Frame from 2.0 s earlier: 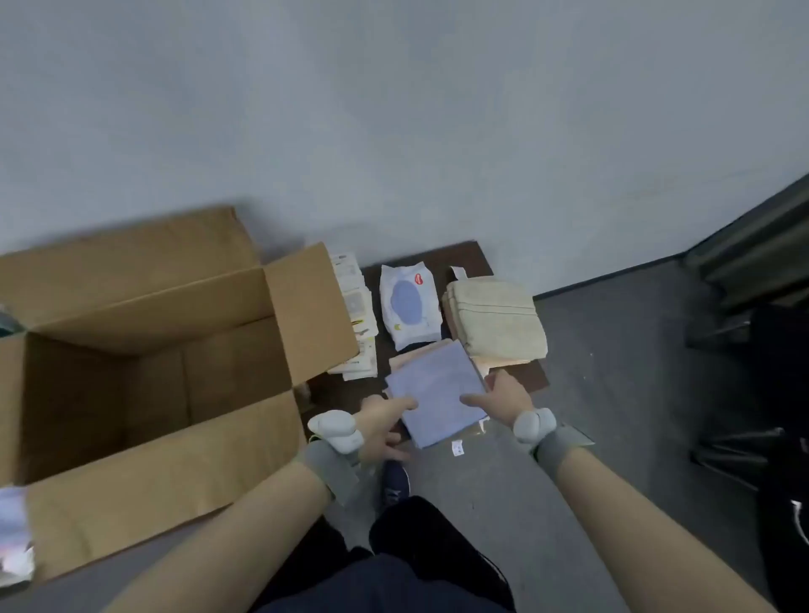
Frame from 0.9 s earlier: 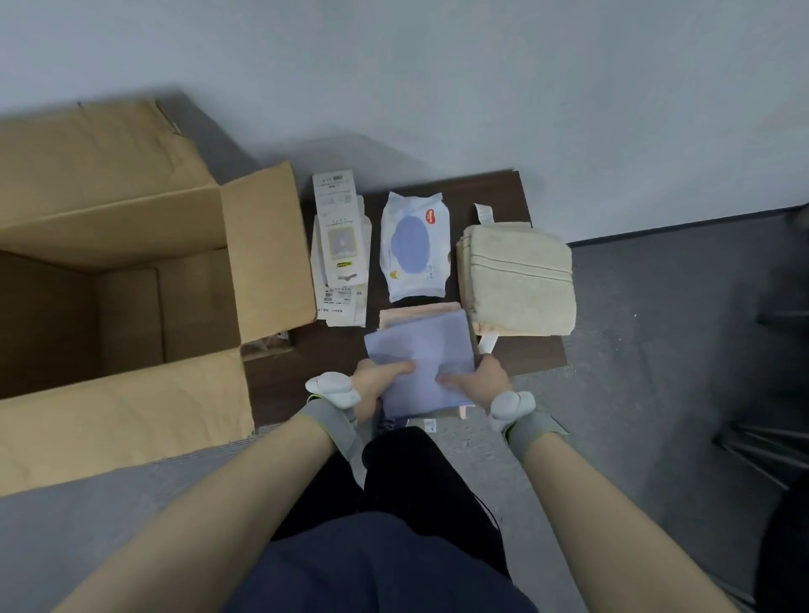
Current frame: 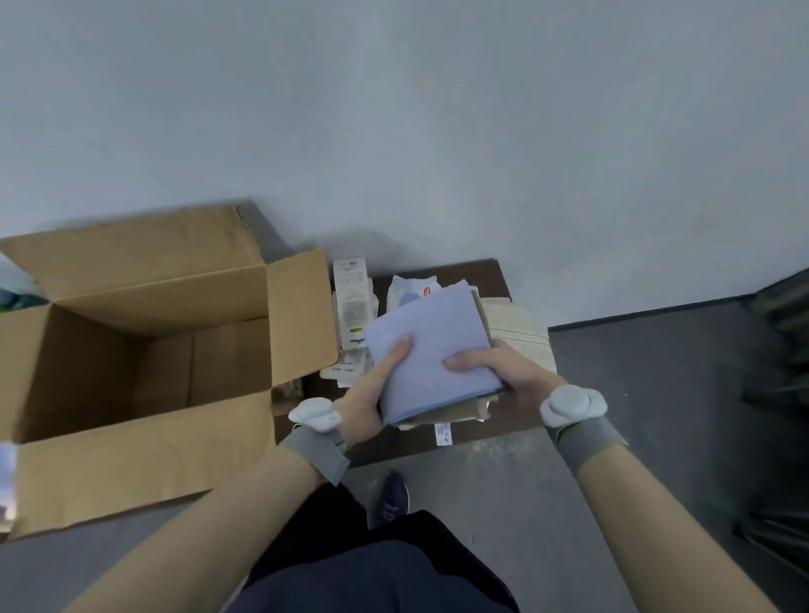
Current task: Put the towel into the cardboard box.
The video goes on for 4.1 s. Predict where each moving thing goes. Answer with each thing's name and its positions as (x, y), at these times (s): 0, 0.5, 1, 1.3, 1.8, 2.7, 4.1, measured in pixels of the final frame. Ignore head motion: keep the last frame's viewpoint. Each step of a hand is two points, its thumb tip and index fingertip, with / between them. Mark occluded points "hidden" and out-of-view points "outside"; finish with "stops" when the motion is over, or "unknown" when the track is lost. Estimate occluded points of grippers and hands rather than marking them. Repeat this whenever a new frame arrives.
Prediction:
folded towel stack, lavender on tan: (432, 353) (440, 292) (292, 261) (221, 282) (146, 332) (157, 386) (156, 391)
left hand: (413, 341)/(413, 358) (411, 278)/(414, 285) (258, 256)/(266, 267) (187, 275)/(205, 290) (113, 321)/(128, 347) (128, 373)/(130, 381) (128, 407)/(140, 376)
right hand: (445, 369)/(444, 357) (462, 299)/(452, 293) (324, 266)/(329, 263) (241, 292)/(259, 284) (150, 338)/(182, 330) (159, 405)/(199, 397) (170, 407)/(204, 373)

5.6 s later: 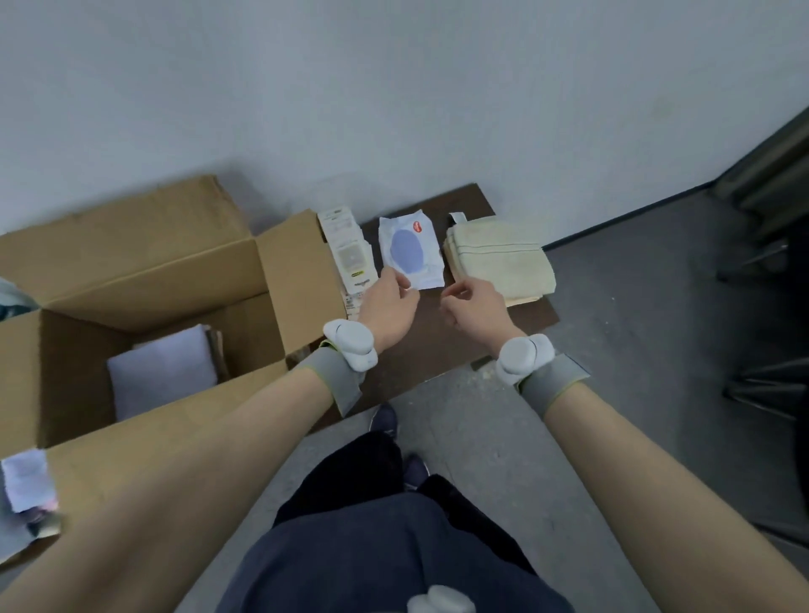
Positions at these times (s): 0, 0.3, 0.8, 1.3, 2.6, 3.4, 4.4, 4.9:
folded cream striped towel stack: (501, 259) (501, 259) (501, 259) (501, 259) (495, 265) (502, 278) (471, 310) (391, 304)
left hand: (412, 288)/(406, 285) (410, 287)/(399, 282) (414, 287)/(388, 288) (437, 272)/(388, 286) (498, 268)/(453, 292) (506, 274)/(476, 293) (469, 307)/(444, 303) (378, 333)/(333, 308)
right hand: (447, 305)/(443, 301) (457, 296)/(467, 288) (460, 292)/(474, 272) (466, 277)/(470, 270) (515, 262)/(527, 262) (517, 282)/(539, 278) (487, 297)/(479, 319) (409, 293)/(397, 300)

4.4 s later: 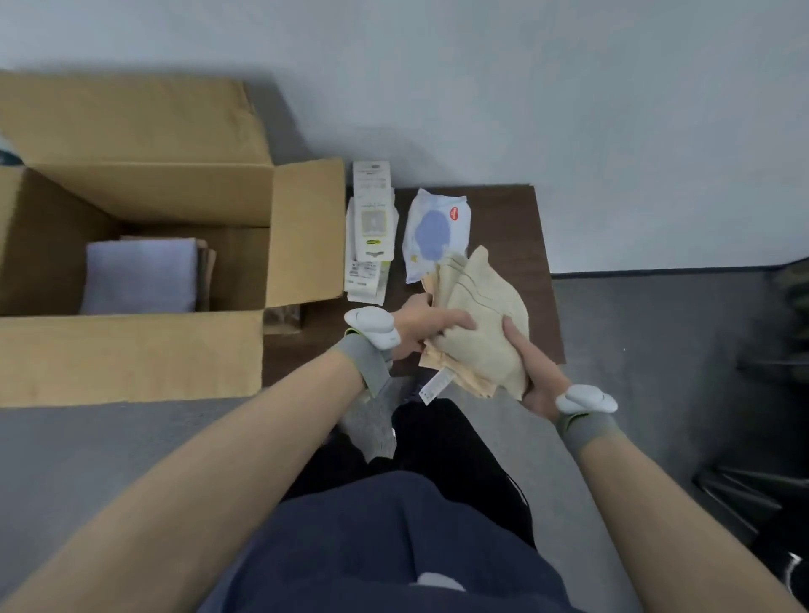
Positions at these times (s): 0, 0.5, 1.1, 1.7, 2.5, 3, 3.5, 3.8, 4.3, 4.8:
folded cream striped towel stack: (478, 324) (385, 300) (274, 226) (177, 222) (209, 254) (229, 262) (231, 260) (233, 258) (247, 263) (238, 258)
left hand: (476, 324)/(453, 308) (364, 328)/(327, 279) (228, 236)/(176, 215) (115, 236)/(80, 244) (176, 279)/(187, 273) (211, 287)/(216, 279) (209, 275)/(204, 270) (202, 270)/(202, 232) (213, 279)/(219, 246) (208, 292)/(228, 253)
right hand: (500, 319)/(483, 335) (416, 291)/(402, 291) (305, 220)/(300, 225) (196, 220)/(213, 208) (201, 253)/(237, 249) (230, 272)/(268, 247) (229, 285)/(234, 245) (218, 291)/(229, 251) (216, 301)/(233, 252) (213, 293)/(233, 253)

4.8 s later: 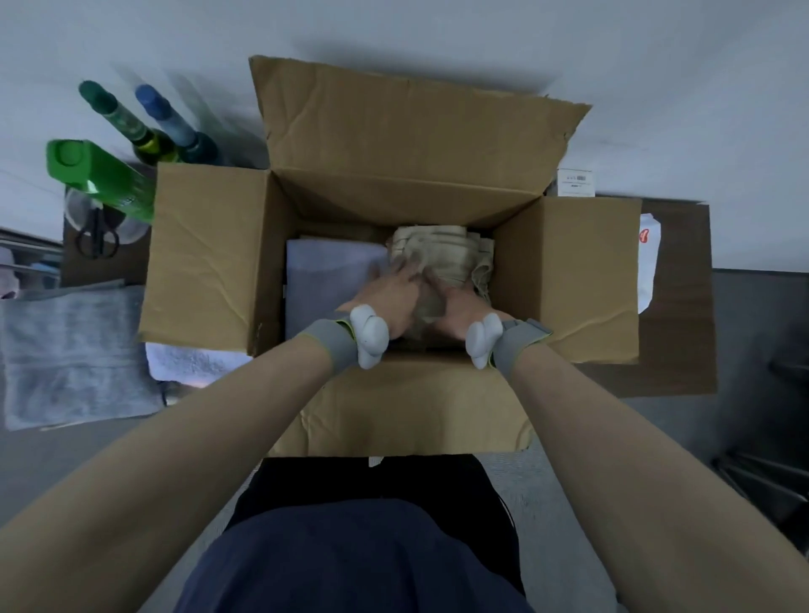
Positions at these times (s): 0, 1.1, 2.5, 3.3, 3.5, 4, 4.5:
folded cream striped towel stack: (439, 276) (460, 276) stops
left hand: (409, 312)/(424, 267) (378, 338)/(378, 327) (66, 323)/(49, 311) (93, 354)/outside (85, 358)/(15, 362) (91, 358)/(41, 358) (70, 368)/(33, 373)
right hand: (418, 315)/(426, 266) (402, 355)/(397, 346) (122, 350)/(130, 331) (118, 392)/(133, 352) (112, 399)/(128, 361) (106, 407)/(131, 365) (113, 411)/(138, 373)

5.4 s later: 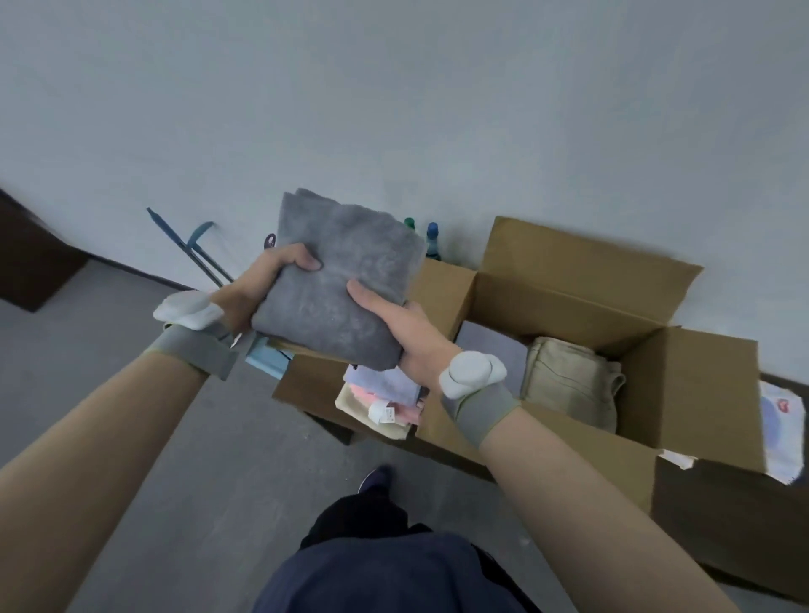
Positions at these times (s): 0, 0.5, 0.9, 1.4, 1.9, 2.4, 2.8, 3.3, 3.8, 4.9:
folded gray towel stack: (339, 278) (510, 331) (555, 366) (533, 342) (505, 351) (502, 352) (502, 358) (501, 351) stops
left hand: (313, 272)/(336, 280) (506, 328)/(495, 312) (557, 345)/(527, 331) (525, 321)/(509, 319) (488, 336)/(472, 310) (473, 351)/(490, 325) (472, 353)/(496, 320) (491, 346)/(497, 330) (392, 272)/(384, 271) (360, 358)/(354, 359)
right hand: (345, 289)/(354, 294) (525, 345)/(521, 346) (569, 371)/(574, 374) (536, 333)/(554, 345) (498, 358)/(513, 368) (497, 357)/(548, 330) (516, 376)/(522, 354) (524, 371)/(519, 352) (467, 325)/(471, 319) (442, 344)/(463, 347)

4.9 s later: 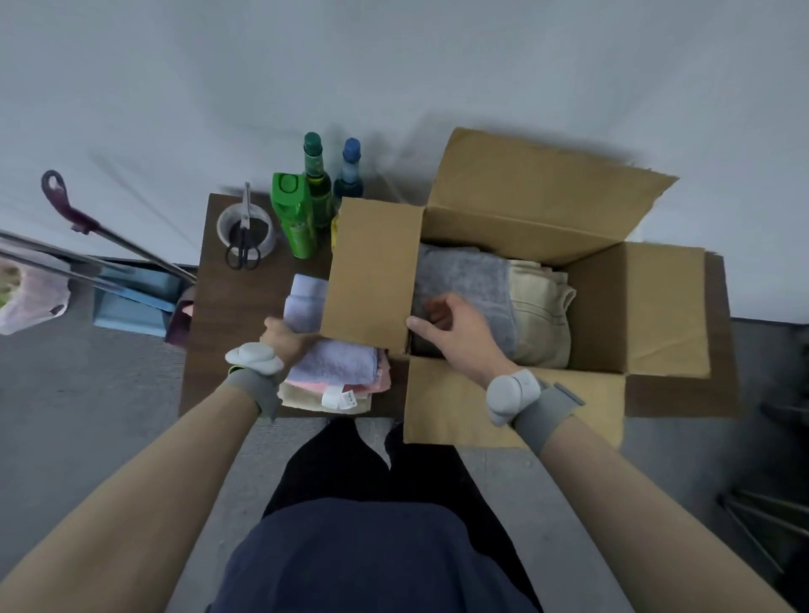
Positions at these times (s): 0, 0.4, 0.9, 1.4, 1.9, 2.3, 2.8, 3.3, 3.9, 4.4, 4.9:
folded towel stack, lavender, pink and cream: (329, 351) (330, 352) (276, 305) (326, 250) (658, 292) (617, 302) (557, 295) stops
left hand: (288, 340)/(278, 339) (288, 317)/(303, 337) (302, 300)/(244, 301) (356, 254)/(225, 239) (723, 315)/(657, 274) (634, 299)/(597, 278) (552, 293)/(541, 293) (542, 305)/(524, 241) (516, 304)/(519, 264) (514, 297)/(510, 264) (484, 297)/(462, 266)
right hand: (406, 318)/(425, 309) (408, 318)/(426, 310) (416, 337)/(427, 322) (463, 330)/(468, 305) (666, 324)/(631, 296) (640, 337)/(613, 326) (585, 320)/(605, 305) (555, 308)/(566, 268) (518, 309)/(544, 266) (507, 303)/(534, 265) (484, 303)/(480, 266)

